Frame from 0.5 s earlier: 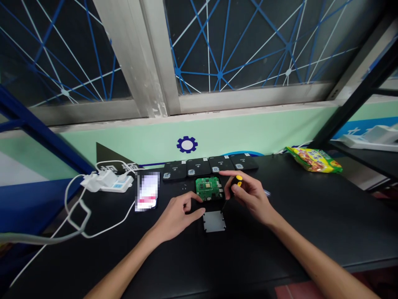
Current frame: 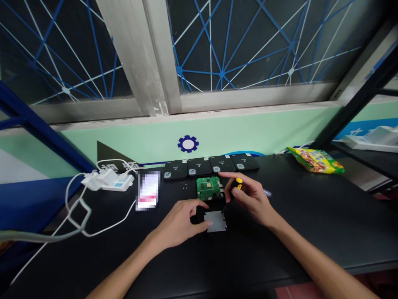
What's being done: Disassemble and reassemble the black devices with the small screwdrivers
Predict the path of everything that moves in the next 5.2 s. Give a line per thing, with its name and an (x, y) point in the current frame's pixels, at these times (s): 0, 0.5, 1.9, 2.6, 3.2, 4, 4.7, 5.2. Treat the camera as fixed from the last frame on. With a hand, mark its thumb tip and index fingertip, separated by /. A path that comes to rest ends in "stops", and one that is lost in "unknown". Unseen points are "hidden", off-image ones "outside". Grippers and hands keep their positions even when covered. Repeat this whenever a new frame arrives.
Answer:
right hand: (231, 188)/(220, 174) (229, 192)/(218, 179) (235, 186)/(218, 186) (241, 180)/(231, 197) (240, 181)/(232, 190) (238, 183)/(230, 193) (241, 181)/(233, 193) (237, 193)/(234, 189)

